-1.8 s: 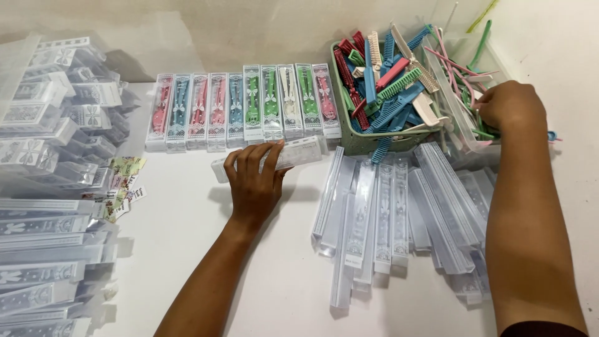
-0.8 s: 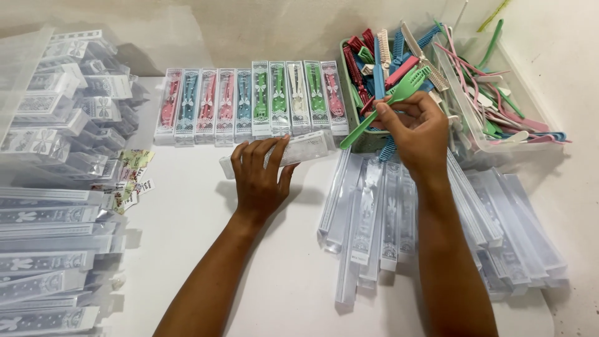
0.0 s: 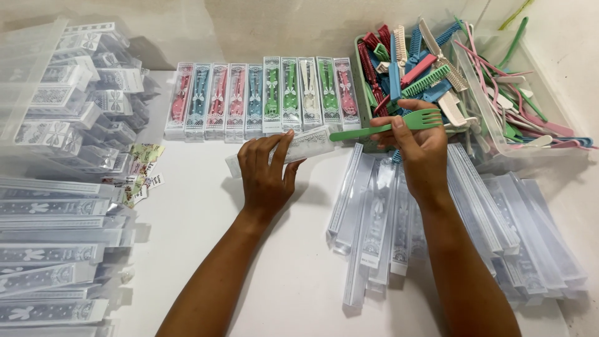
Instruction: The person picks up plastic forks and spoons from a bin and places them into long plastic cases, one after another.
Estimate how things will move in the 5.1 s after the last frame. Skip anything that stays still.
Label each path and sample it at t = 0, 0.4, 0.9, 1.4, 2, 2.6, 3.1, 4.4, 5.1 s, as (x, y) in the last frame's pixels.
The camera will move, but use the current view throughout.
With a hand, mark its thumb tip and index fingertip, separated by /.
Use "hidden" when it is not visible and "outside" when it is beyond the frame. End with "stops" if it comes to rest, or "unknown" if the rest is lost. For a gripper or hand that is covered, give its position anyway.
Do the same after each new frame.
clear patterned plastic case: (283, 151) (282, 151) (282, 152) (284, 154) (286, 154) (291, 157) (283, 152) (293, 157) (294, 154)
green plastic fork: (386, 127) (391, 123) (390, 124) (347, 142) (306, 152) (297, 158) (291, 153) (293, 161) (294, 159)
left hand: (301, 158)/(290, 132) (301, 158)/(291, 133) (301, 158)/(292, 135) (304, 161)/(299, 137) (302, 161)/(298, 138) (307, 165)/(308, 145) (303, 161)/(299, 140) (305, 163)/(295, 143) (305, 161)/(298, 145)
right hand: (399, 118)/(403, 103) (399, 116)/(405, 106) (393, 116)/(404, 113) (369, 129)/(365, 133) (349, 153)/(343, 144) (340, 162)/(346, 140) (344, 154)/(339, 134) (339, 163)/(340, 141) (513, 89)/(511, 84)

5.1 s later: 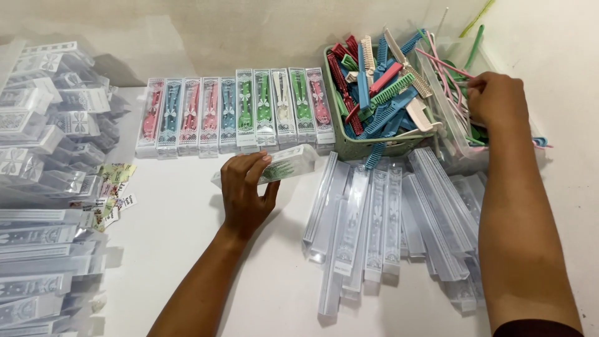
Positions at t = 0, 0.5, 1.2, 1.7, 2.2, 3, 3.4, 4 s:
green plastic spoon: hidden hidden hidden hidden hidden (442, 59) (462, 52) (364, 126)
right hand: (472, 91)/(471, 87) (457, 101)/(461, 95) (461, 88)/(466, 92) (455, 106)/(460, 93) (465, 84)/(458, 87) (454, 93)/(464, 86) (475, 66)/(479, 53) (395, 113)/(391, 91)

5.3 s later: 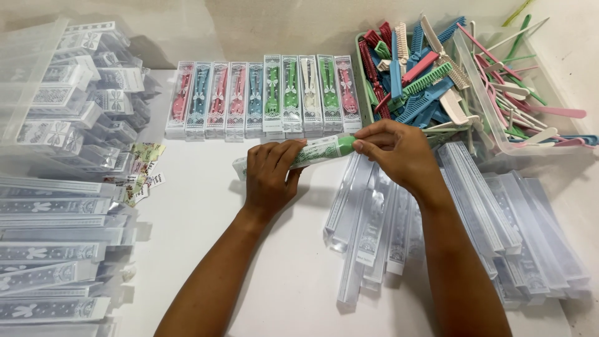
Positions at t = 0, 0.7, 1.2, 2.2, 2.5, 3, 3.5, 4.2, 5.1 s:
clear patterned plastic case: (290, 155) (287, 155) (289, 156) (300, 157) (298, 153) (291, 151) (291, 154) (284, 150) (304, 97)
green plastic fork: hidden hidden hidden hidden hidden hidden hidden (279, 146) (304, 101)
green plastic spoon: (309, 153) (306, 151) (308, 152) (298, 161) (296, 156) (292, 154) (292, 157) (279, 147) (304, 99)
left hand: (302, 162)/(302, 141) (302, 162)/(300, 137) (307, 165)/(303, 139) (312, 168)/(309, 140) (308, 160)/(300, 137) (302, 156)/(299, 136) (304, 158)/(303, 140) (291, 154)/(292, 150) (296, 153)/(294, 137)
right hand: (357, 145)/(359, 137) (355, 139)/(356, 130) (357, 144)/(358, 136) (350, 149)/(356, 124) (344, 150)/(338, 137) (357, 154)/(334, 137) (347, 139)/(336, 133) (347, 162)/(335, 144) (332, 160)/(325, 142)

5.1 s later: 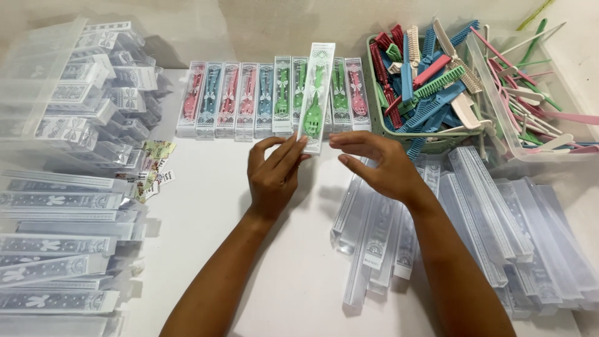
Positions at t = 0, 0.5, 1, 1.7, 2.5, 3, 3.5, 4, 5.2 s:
clear patterned plastic case: (315, 97) (322, 94) (323, 167) (297, 160) (296, 159) (292, 153) (292, 154) (292, 157) (289, 152)
green plastic spoon: (315, 99) (320, 99) (321, 167) (301, 163) (300, 162) (296, 155) (295, 156) stops
green plastic chopstick: hidden hidden hidden hidden (562, 68) (395, 140) (351, 147) (352, 152) (339, 141)
left hand: (305, 153)/(304, 137) (303, 156)/(302, 144) (309, 160)/(309, 150) (310, 163)/(308, 135) (309, 164)/(307, 134) (304, 159)/(300, 138) (306, 161)/(300, 140) (307, 163)/(303, 141) (304, 158)/(298, 137)
right hand: (342, 161)/(335, 142) (353, 156)/(354, 117) (333, 188)/(319, 158) (541, 105)/(543, 84) (573, 50)/(587, 36) (392, 138)/(386, 128) (387, 150)/(360, 143) (382, 160)/(353, 148) (378, 139)/(376, 128)

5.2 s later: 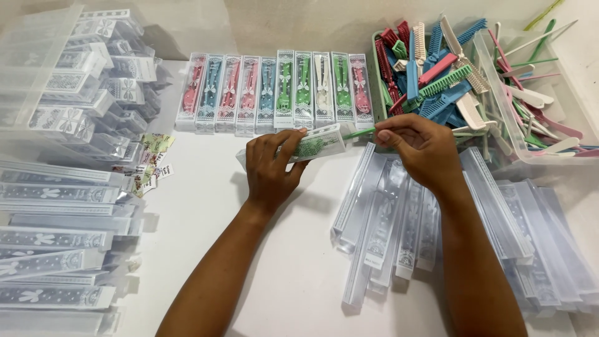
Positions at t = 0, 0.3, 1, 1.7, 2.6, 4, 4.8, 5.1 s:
green plastic chopstick: (344, 137) (330, 145) hidden hidden hidden hidden hidden hidden
green plastic chopstick: hidden hidden hidden hidden (467, 86) (353, 147) (356, 141) (356, 139)
right hand: (384, 135)/(382, 124) (373, 145)/(373, 135) (419, 118)/(409, 106) (535, 137)/(541, 129) (475, 89)/(471, 67) (371, 152)/(363, 145) (369, 140)/(368, 138) (376, 144)/(369, 124)

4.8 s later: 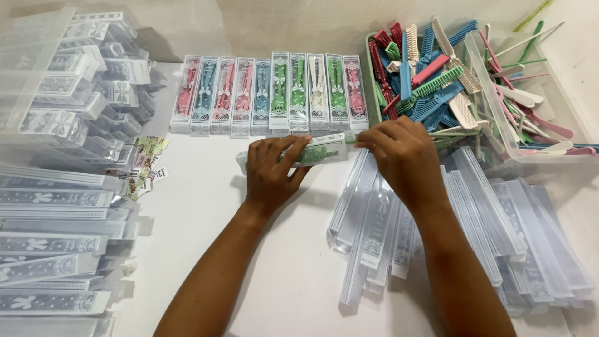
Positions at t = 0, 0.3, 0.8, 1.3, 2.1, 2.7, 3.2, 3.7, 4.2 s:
clear patterned plastic case: (293, 153) (293, 153) (292, 152) (292, 152) (291, 150) (292, 148) (298, 102) (297, 97) (282, 81)
green plastic spoon: (297, 155) (296, 156) (296, 153) (296, 154) (295, 152) (295, 149) (298, 104) (300, 98) (283, 85)
green plastic chopstick: (352, 143) (351, 141) (332, 144) hidden hidden hidden hidden hidden hidden
left hand: (310, 161)/(306, 138) (311, 160)/(304, 137) (311, 159)/(303, 135) (309, 159)/(303, 135) (306, 157)/(302, 134) (312, 156)/(302, 130) (323, 167)/(311, 135) (325, 170)/(296, 130) (297, 145)/(276, 113)
right hand: (365, 142)/(364, 140) (372, 145)/(364, 126) (356, 143)/(354, 131) (357, 136)/(348, 137) (347, 146)/(337, 149) (349, 145)/(352, 122) (337, 159)/(344, 146) (325, 164)/(319, 159) (350, 153)/(345, 144)

